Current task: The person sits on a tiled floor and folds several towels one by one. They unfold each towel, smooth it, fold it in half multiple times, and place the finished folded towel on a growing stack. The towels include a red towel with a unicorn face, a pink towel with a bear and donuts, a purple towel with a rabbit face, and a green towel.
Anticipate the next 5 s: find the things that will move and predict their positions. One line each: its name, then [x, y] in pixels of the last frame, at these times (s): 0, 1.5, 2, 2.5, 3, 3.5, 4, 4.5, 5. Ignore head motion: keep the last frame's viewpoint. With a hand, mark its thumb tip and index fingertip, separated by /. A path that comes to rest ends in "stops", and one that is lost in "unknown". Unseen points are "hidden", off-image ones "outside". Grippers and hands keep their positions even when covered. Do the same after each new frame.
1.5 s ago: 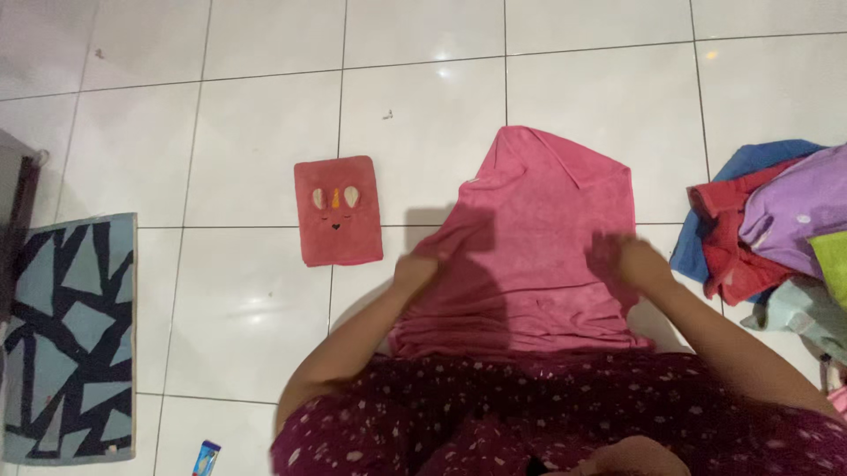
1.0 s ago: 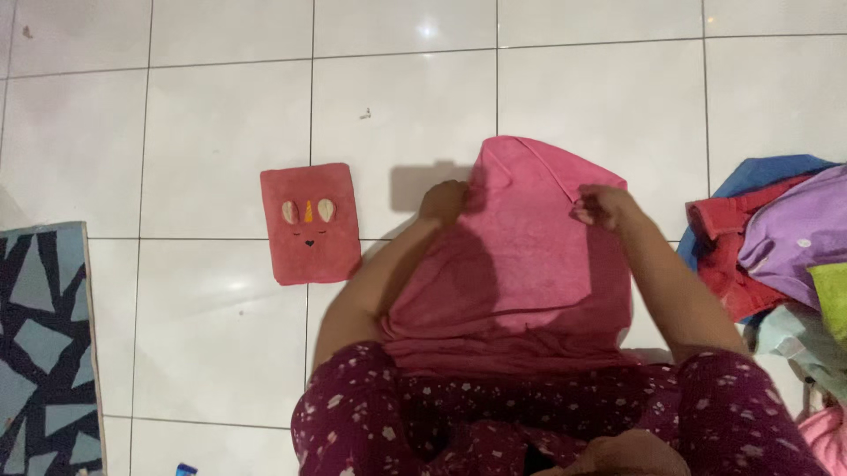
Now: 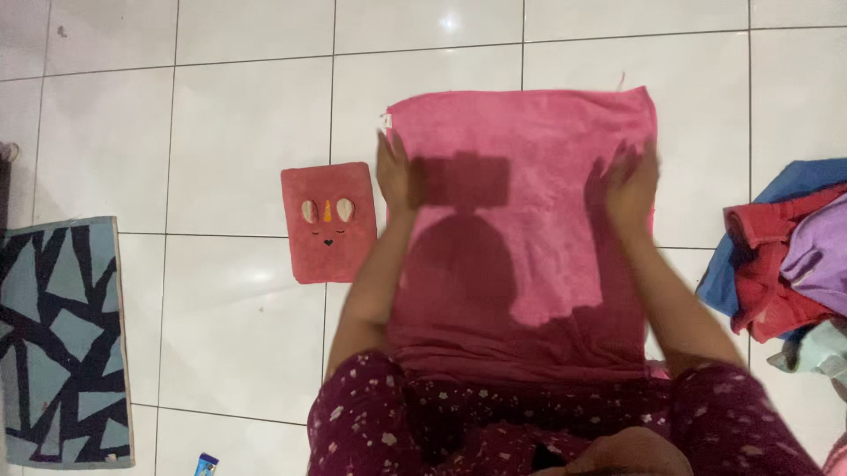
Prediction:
pink bear-print towel: [523, 238] [528, 243] [531, 261] [531, 249] [536, 274] [537, 341] [525, 260] [528, 235] [526, 228]
left hand: [421, 157]/[395, 129] [431, 245]/[401, 224] [445, 366]/[439, 353] [433, 315]/[421, 312] [425, 348]/[424, 324] [408, 439]/[412, 390] [403, 209]/[394, 206] [384, 154]/[377, 147] [410, 304]/[393, 292]
right hand: [621, 156]/[650, 142] [607, 229]/[641, 204] [607, 390]/[605, 374] [599, 337]/[612, 322] [617, 359]/[613, 338] [670, 446]/[651, 416] [628, 244]/[641, 216] [679, 138]/[677, 139] [632, 305]/[649, 313]

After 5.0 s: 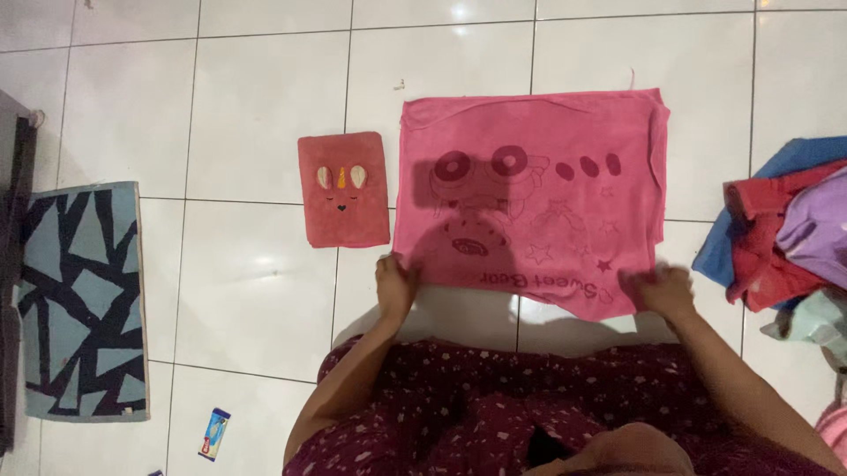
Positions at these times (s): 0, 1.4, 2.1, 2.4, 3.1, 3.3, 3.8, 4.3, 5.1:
pink bear-print towel: [529, 198] [533, 230] [528, 223] [537, 215] [526, 228] [531, 228] [532, 228] [534, 228] [547, 251]
left hand: [415, 269]/[399, 257] [420, 166]/[418, 155] [395, 120]/[388, 114] [491, 184]/[478, 154] [452, 228]/[422, 207] [449, 234]/[423, 217] [429, 265]/[397, 253] [413, 319]/[412, 317] [392, 358]/[396, 352]
right hand: [631, 275]/[647, 284] [651, 135]/[660, 123] [632, 89]/[651, 96] [501, 193]/[507, 160] [575, 238]/[603, 207] [620, 238]/[660, 219] [622, 256]/[666, 250] [660, 327]/[676, 322] [711, 357]/[707, 340]

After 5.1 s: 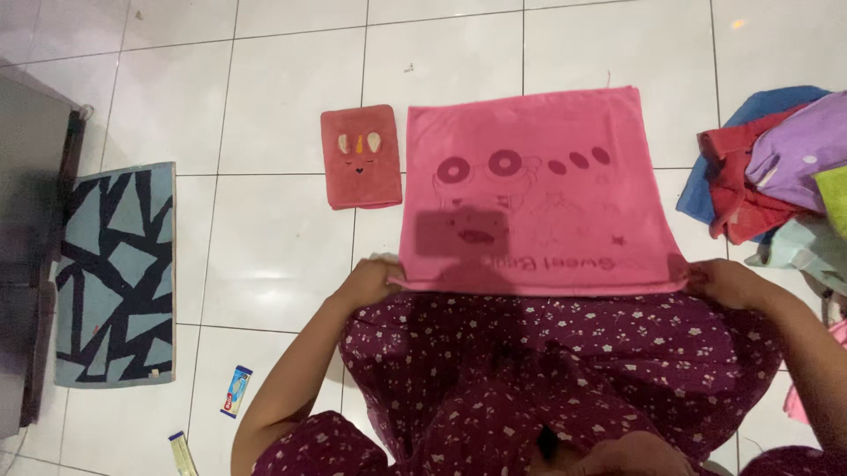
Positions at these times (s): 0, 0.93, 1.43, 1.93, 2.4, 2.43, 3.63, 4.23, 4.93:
pink bear-print towel: [532, 196] [523, 180] [522, 174] [524, 179] [526, 184] [527, 185] [524, 205] [526, 207] [534, 212]
left hand: [398, 290]/[402, 286] [394, 148]/[389, 147] [479, 173]/[463, 163] [469, 210]/[457, 185] [443, 251]/[431, 214] [439, 250]/[429, 216] [492, 186]/[489, 175] [458, 220]/[437, 201] [431, 208]/[421, 199]
right hand: [682, 288]/[679, 277] [632, 123]/[641, 125] [495, 164]/[501, 143] [533, 181]/[540, 149] [626, 197]/[655, 176] [626, 205]/[653, 180] [500, 194]/[503, 170] [547, 211]/[573, 190] [435, 265]/[436, 236]

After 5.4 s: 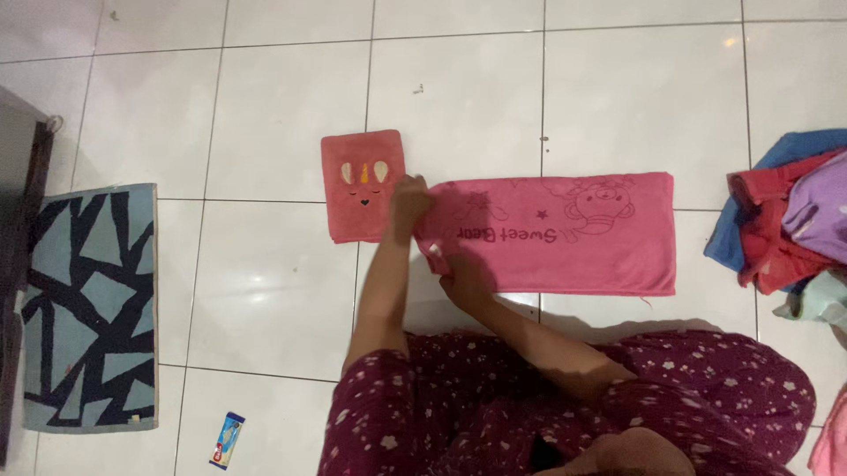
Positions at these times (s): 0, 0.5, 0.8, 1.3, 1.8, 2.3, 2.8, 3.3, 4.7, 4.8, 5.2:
pink bear-print towel: [549, 234] [587, 231] [585, 229] [552, 233] [574, 230] [567, 225] [566, 220] [535, 196] [455, 132] [435, 129] [424, 138]
red unicorn-face towel: [364, 186] [364, 186] [364, 186] [364, 186] [364, 186] [364, 186] [370, 183] [428, 157] [411, 168] [394, 167] [379, 170]
left hand: [427, 191]/[421, 188] [569, 179]/[558, 161] [518, 213]/[504, 200] [529, 233]/[502, 200] [566, 225]/[554, 199] [560, 215]/[551, 190] [354, 199]/[327, 199] [421, 183]/[434, 171] [371, 175]/[372, 170] [354, 177]/[355, 173] [354, 184]/[340, 175]
right hand: [448, 276]/[449, 260] [557, 278]/[573, 277] [542, 252]/[560, 234] [542, 217]/[530, 206] [606, 217]/[609, 209] [565, 217]/[582, 192] [532, 230]/[557, 202] [493, 181]/[486, 166] [438, 177]/[443, 170] [421, 176]/[425, 170] [410, 190]/[413, 178]

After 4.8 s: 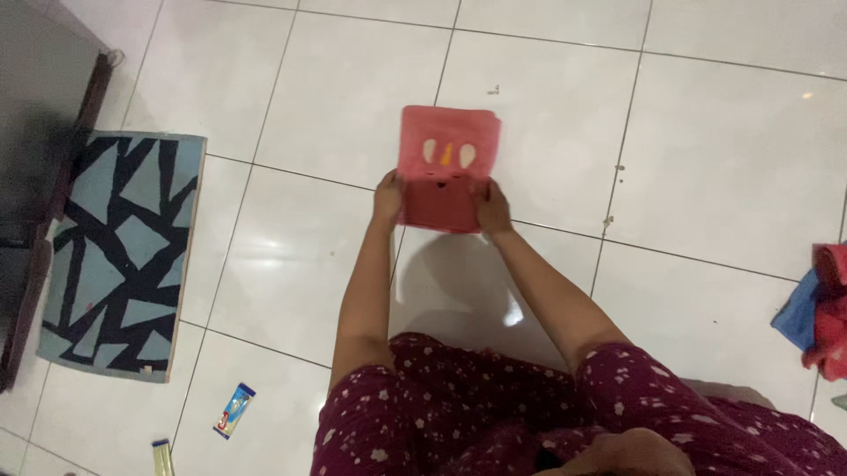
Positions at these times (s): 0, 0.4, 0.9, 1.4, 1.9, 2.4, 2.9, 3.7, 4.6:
pink bear-print towel: [498, 136] [484, 144] [497, 163] stops
purple rabbit-face towel: outside outside outside outside [705, 210] [699, 217] [693, 220] [644, 274] [605, 304]
lime green towel: outside outside outside outside [712, 298] [742, 296] outside stops
left hand: [400, 171]/[400, 166] [399, 179]/[384, 166] [574, 299]/[575, 295] [714, 395]/[714, 353] [534, 183]/[557, 190] [509, 248]/[491, 232] [549, 277]/[540, 263] [600, 266]/[597, 253] [562, 244]/[547, 229]
right hand: [472, 183]/[477, 176] [459, 195]/[463, 183] [816, 262]/[822, 255] outside [592, 309]/[595, 307] [828, 324]/outside [724, 251]/[771, 252] [691, 257]/[686, 246] [701, 260]/[714, 254]

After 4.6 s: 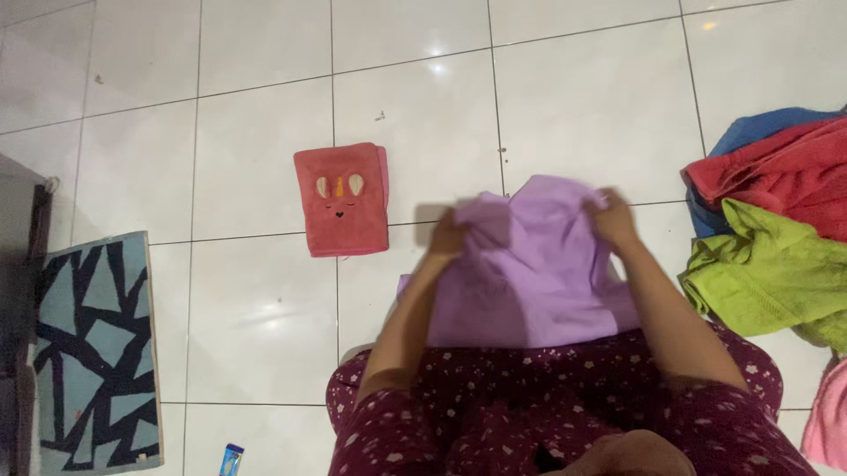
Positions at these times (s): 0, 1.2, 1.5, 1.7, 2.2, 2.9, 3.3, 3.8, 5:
purple rabbit-face towel: [529, 264] [514, 271] [524, 223] [499, 214] [518, 219] [518, 209] [525, 207] [517, 219] [515, 220]
left hand: [473, 221]/[461, 213] [460, 249]/[459, 199] [441, 216]/[431, 178] [447, 191]/[425, 160] [463, 205]/[442, 179] [411, 310]/[407, 289] [415, 315]/[416, 302] [403, 190]/[405, 199] [412, 236]/[412, 225]
right hand: [587, 201]/[601, 193] [582, 241]/[582, 228] [610, 136]/[622, 108] [564, 158]/[576, 125] [587, 227]/[626, 211] [544, 320]/[538, 309] [550, 313]/[546, 303] [590, 228]/[593, 221] [550, 313]/[536, 296]

